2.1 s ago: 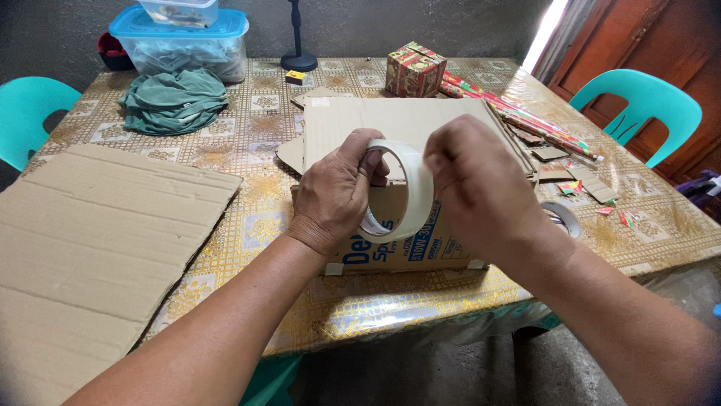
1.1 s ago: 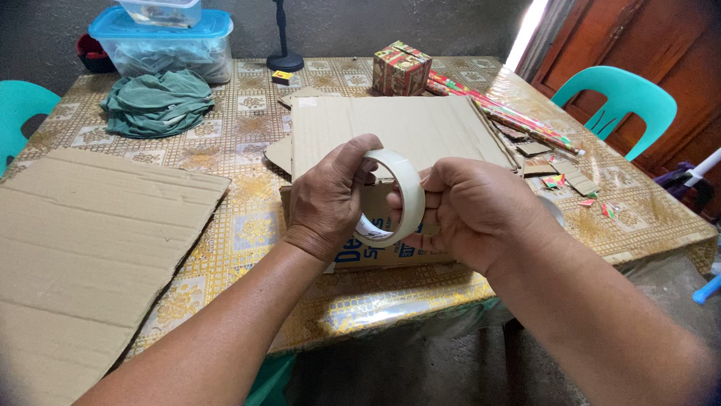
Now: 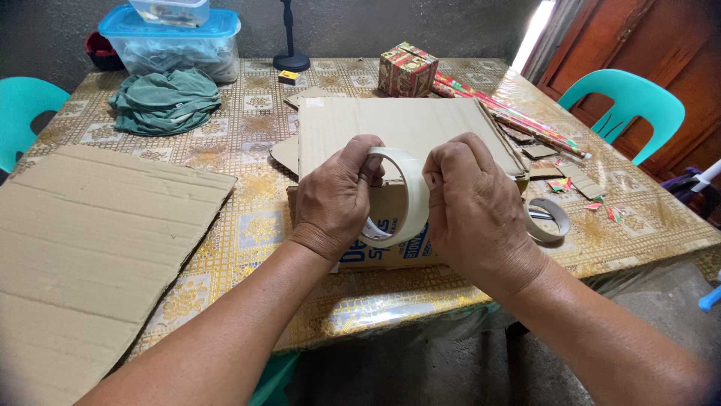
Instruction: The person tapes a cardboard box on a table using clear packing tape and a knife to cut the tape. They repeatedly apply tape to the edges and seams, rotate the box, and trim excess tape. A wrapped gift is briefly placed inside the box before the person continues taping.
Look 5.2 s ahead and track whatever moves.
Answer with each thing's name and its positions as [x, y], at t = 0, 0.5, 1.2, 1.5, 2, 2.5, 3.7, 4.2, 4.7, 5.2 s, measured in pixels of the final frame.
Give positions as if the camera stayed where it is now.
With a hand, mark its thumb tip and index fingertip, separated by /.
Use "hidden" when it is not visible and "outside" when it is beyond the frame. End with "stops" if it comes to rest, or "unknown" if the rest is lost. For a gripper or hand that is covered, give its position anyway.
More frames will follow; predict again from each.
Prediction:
clear packing tape roll: [393, 197] [393, 200] [396, 200] [394, 199] [394, 186] [409, 217] [356, 253] [361, 252] [344, 253] [346, 256]
cardboard box with blue print: [401, 176] [401, 176] [401, 176] [401, 176] [401, 176] [404, 180] [389, 186] [388, 186] [377, 185] [386, 186]
left hand: [376, 156]/[379, 149] [376, 158]/[379, 149] [378, 159]/[380, 151] [377, 163]/[381, 151] [373, 161]/[372, 134] [375, 189]/[390, 161] [340, 211]/[332, 178] [343, 210]/[334, 178] [319, 194]/[337, 178] [333, 197]/[338, 175]
right hand: [429, 169]/[435, 166] [434, 186]/[436, 176] [428, 189]/[431, 180] [429, 181]/[435, 182] [446, 170]/[455, 151] [424, 165]/[446, 144] [346, 195]/[374, 134] [342, 189]/[376, 125] [329, 200]/[351, 120] [329, 209]/[349, 134]

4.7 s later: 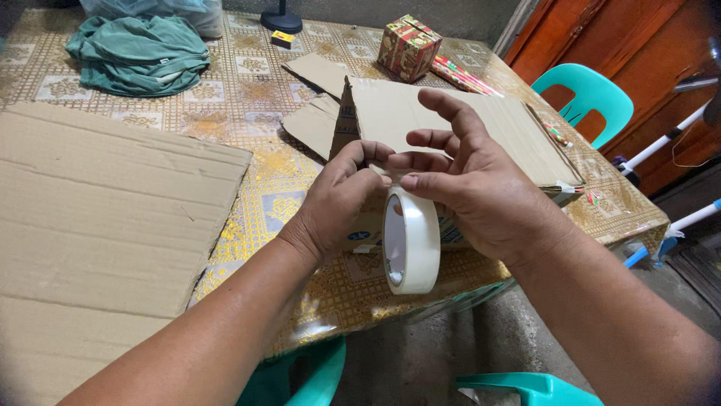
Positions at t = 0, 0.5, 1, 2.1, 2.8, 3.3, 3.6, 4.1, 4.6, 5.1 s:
clear packing tape roll: [411, 239] [409, 242] [398, 241] [403, 226] [402, 222] [404, 222] [399, 227] [398, 246] stops
cardboard box with blue print: [453, 169] [454, 170] [454, 167] [458, 164] [458, 161] [463, 164] [468, 167] [469, 173] stops
left hand: [382, 176]/[395, 158] [390, 179]/[389, 155] [386, 177]/[383, 157] [391, 155]/[377, 154] [401, 194]/[375, 150] [399, 190]/[375, 149] [375, 202]/[378, 155] [381, 195]/[378, 156] [392, 188]/[376, 156] [395, 179]/[373, 162]
right hand: [408, 184]/[423, 97] [404, 193]/[421, 112] [394, 187]/[404, 165] [397, 159]/[401, 157] [400, 153]/[402, 154] [439, 157]/[443, 158] [438, 123]/[439, 121] [411, 136]/[410, 137] [403, 130]/[401, 133] [395, 135]/[393, 138]

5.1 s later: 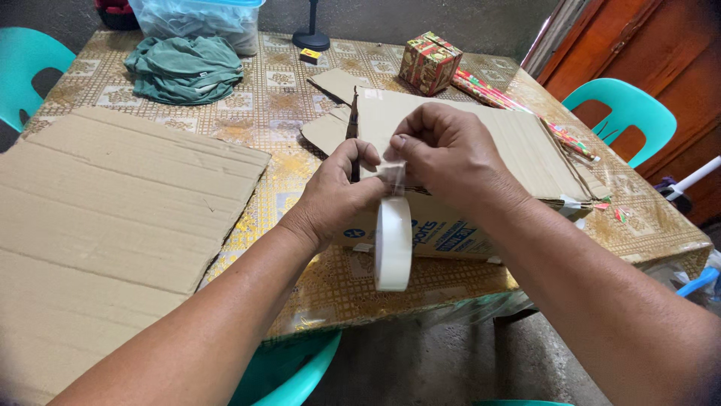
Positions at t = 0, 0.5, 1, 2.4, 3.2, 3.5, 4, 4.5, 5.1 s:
clear packing tape roll: [393, 244] [394, 244] [392, 247] [402, 233] [475, 94] [446, 97] [463, 184] [495, 244] [454, 272]
cardboard box with blue print: [464, 177] [462, 176] [461, 174] [462, 172] [455, 175] [449, 181] [437, 181] [436, 173] [428, 173]
left hand: [396, 179]/[378, 164] [379, 188]/[373, 166] [377, 188]/[367, 166] [393, 161]/[399, 179] [398, 61]/[399, 101] [364, 74]/[381, 95] [354, 78]/[368, 97] [327, 73]/[345, 88] [325, 70]/[345, 88]
right hand: [397, 137]/[396, 140] [393, 145]/[401, 140] [385, 156]/[412, 94] [391, 250]/[381, 248] [489, 79]/[456, 100] [457, 64]/[429, 91] [453, 124]/[445, 168] [477, 176]/[482, 235] [442, 224]/[444, 266]

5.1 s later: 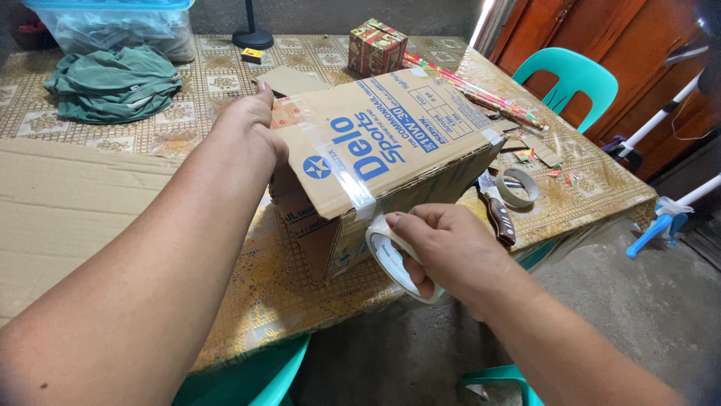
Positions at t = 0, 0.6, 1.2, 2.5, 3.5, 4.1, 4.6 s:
clear packing tape roll: [406, 258] [408, 254] [417, 248] [425, 198] [412, 285] [417, 219] [396, 89]
cardboard box with blue print: [381, 164] [388, 163] [397, 161] [399, 182] [394, 177] [392, 155] [401, 175]
left hand: [258, 74]/[283, 89] [354, 161]/[359, 156] [400, 182]/[401, 187] [303, 113]/[321, 116] [290, 106]/[322, 113] [382, 141]/[381, 156] [322, 66]/[343, 78]
right hand: [389, 213]/[396, 254] [392, 210]/[390, 244] [418, 204]/[398, 234] [414, 145]/[408, 178] [397, 241]/[402, 273] [445, 206]/[422, 219] [443, 68]/[408, 89]

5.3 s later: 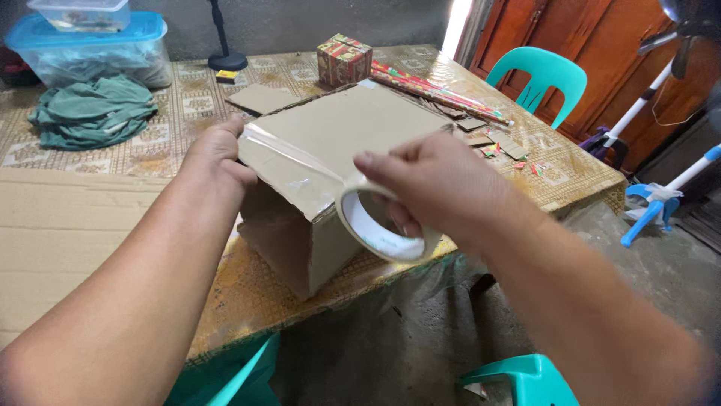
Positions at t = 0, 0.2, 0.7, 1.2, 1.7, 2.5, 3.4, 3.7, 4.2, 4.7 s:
clear packing tape roll: [389, 220] [384, 245] [371, 251] [336, 247] [342, 230] [315, 246] [321, 246] [323, 244] [323, 248] [323, 251]
cardboard box with blue print: [344, 180] [342, 183] [345, 182] [358, 174] [365, 163] [399, 162] stops
kitchen knife with brown handle: [442, 184] [442, 184] [442, 184] [442, 184] [442, 184] [485, 194] [416, 138] [422, 142] [409, 159] [401, 156]
left hand: [245, 110]/[264, 116] [244, 119]/[261, 126] [272, 133]/[280, 143] [263, 108]/[288, 116] [293, 149]/[304, 154] [319, 204]/[263, 216] [318, 204]/[289, 210] [321, 200]/[297, 206] [321, 194]/[309, 204] [330, 196]/[305, 212]
right hand: [361, 163]/[390, 210] [358, 194]/[373, 236] [358, 212]/[363, 243] [332, 217]/[325, 238] [350, 199]/[345, 172] [471, 208]/[475, 213] [383, 150]/[380, 162] [389, 166]/[387, 158] [385, 178]/[382, 142] [376, 176]/[371, 138]

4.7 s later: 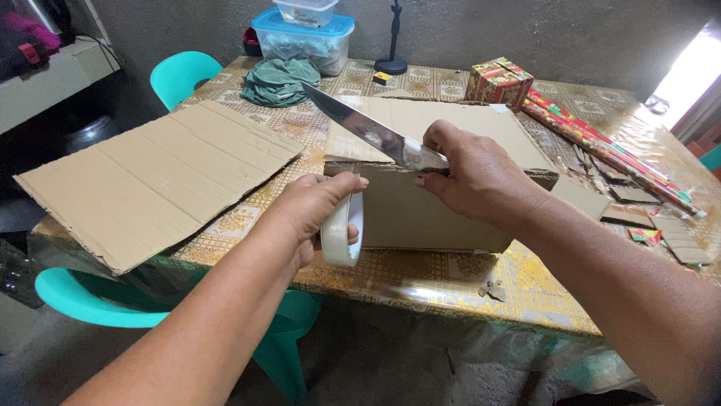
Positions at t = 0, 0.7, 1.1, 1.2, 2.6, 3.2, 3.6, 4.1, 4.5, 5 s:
clear packing tape roll: [342, 224] [343, 226] [341, 226] [341, 227] [302, 209] [325, 186] [490, 192] [625, 205] [630, 222] [599, 141]
kitchen knife with brown handle: [406, 152] [390, 177] [387, 177] [387, 180] [565, 276] stops
left hand: [363, 179]/[347, 188] [364, 179]/[356, 187] [361, 180]/[356, 194] [362, 181]/[356, 194] [330, 171]/[314, 160] [356, 155]/[337, 126] [518, 219]/[480, 123] [626, 167]/[645, 136] [638, 173]/[622, 171] [558, 66]/[543, 78]
right hand: [418, 181]/[430, 146] [413, 201]/[417, 169] [410, 200]/[411, 171] [411, 202]/[412, 174] [393, 158]/[402, 132] [393, 146]/[399, 160] [519, 160]/[495, 163] [619, 191]/[600, 190] [601, 229]/[594, 205] [589, 141]/[622, 128]

